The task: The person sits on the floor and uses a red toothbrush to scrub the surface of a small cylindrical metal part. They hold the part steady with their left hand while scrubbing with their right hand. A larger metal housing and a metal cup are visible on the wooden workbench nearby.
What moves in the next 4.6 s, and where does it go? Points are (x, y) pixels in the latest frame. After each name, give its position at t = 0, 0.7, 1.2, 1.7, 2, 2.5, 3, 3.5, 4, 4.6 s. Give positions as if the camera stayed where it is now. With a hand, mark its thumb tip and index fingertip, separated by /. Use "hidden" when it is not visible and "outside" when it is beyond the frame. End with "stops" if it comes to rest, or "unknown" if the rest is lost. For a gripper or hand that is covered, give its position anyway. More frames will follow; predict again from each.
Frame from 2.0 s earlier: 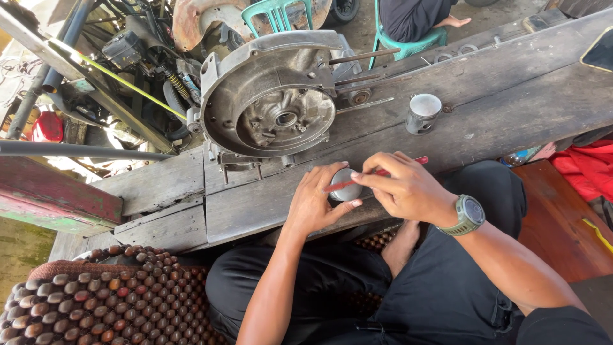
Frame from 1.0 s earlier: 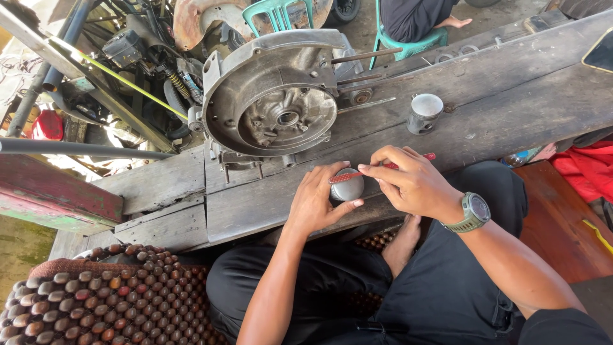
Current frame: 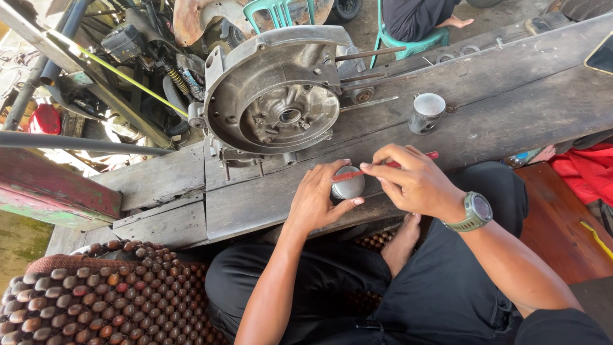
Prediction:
right hand: (381, 173)/(367, 172) (383, 172)/(369, 172) (381, 173)/(368, 172) (385, 169)/(371, 170) (383, 170)/(370, 169) (377, 176)/(365, 178) (383, 171)/(371, 172) (376, 178)/(364, 181) (384, 169)/(372, 171) (372, 180)/(363, 184)

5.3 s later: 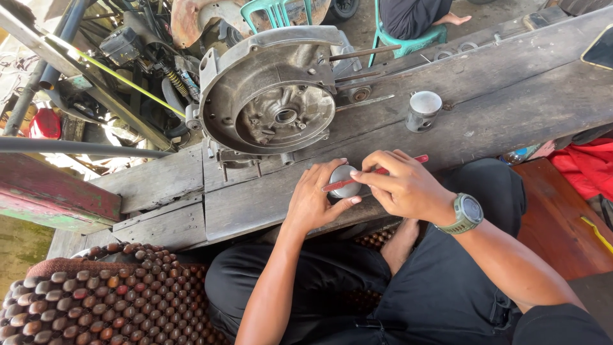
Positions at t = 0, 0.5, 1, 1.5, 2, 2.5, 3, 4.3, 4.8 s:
right hand: (369, 177)/(361, 182) (378, 168)/(366, 170) (368, 181)/(359, 185) (377, 170)/(365, 171) (375, 173)/(361, 175) (366, 181)/(358, 187) (374, 171)/(365, 173) stops

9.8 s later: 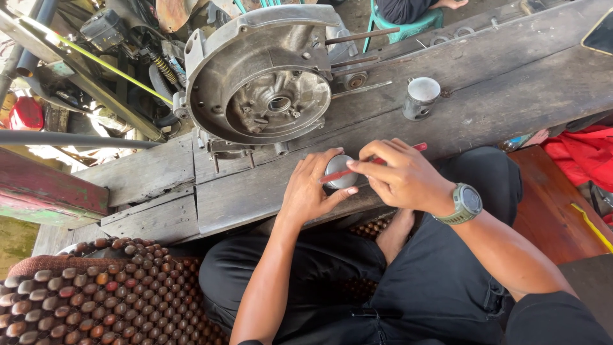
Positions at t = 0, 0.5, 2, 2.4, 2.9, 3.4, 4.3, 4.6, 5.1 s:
red toothbrush: (374, 162) (386, 150) (383, 153) (384, 153) (379, 160) (378, 165) (385, 156) (376, 166) (385, 152)
right hand: (367, 168)/(358, 172) (379, 157)/(368, 157) (373, 159)/(372, 164) (375, 159)/(375, 164) (369, 166)/(368, 174) (369, 171)/(367, 179) (374, 163)/(373, 168) (365, 174)/(365, 179) (374, 159)/(370, 162)

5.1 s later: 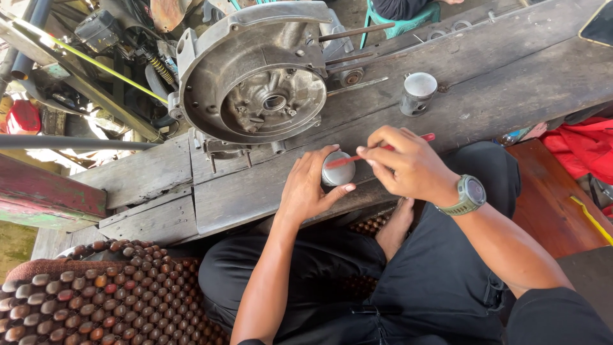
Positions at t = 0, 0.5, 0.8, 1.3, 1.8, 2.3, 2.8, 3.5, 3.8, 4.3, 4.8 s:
red toothbrush: (382, 149) (380, 152) (383, 147) (381, 152) (372, 162) (384, 148) (386, 145) (386, 144) (383, 147) (379, 156) (374, 159)
right hand: (370, 157)/(367, 160) (369, 159)/(367, 162) (373, 154)/(369, 157) (369, 159)/(367, 162) (363, 167)/(358, 172) (373, 155)/(369, 157) (377, 152)/(372, 155) (378, 151)/(372, 152) (374, 154)/(369, 155) (367, 162)/(363, 163) (365, 166)/(359, 169)

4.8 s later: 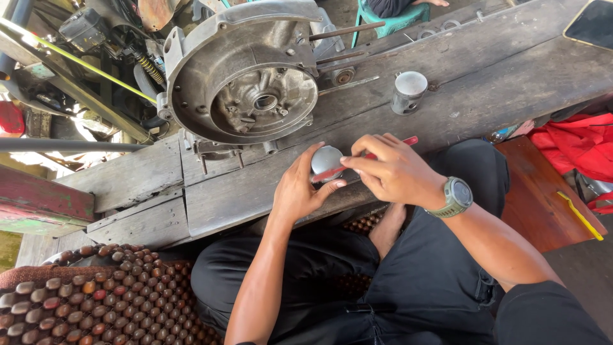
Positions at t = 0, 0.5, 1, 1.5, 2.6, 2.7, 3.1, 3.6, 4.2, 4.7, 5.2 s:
red toothbrush: (367, 158) (378, 144) (370, 155) (370, 153) (375, 147) (378, 143) (374, 150) (367, 156) (371, 153) stops
right hand: (357, 165)/(351, 168) (368, 152)/(362, 153) (360, 161)/(353, 165) (362, 161)/(356, 164) (367, 154)/(358, 157) (369, 153)/(361, 153) (367, 157)/(358, 160) (360, 162)/(353, 165) (363, 159)/(354, 162) stops

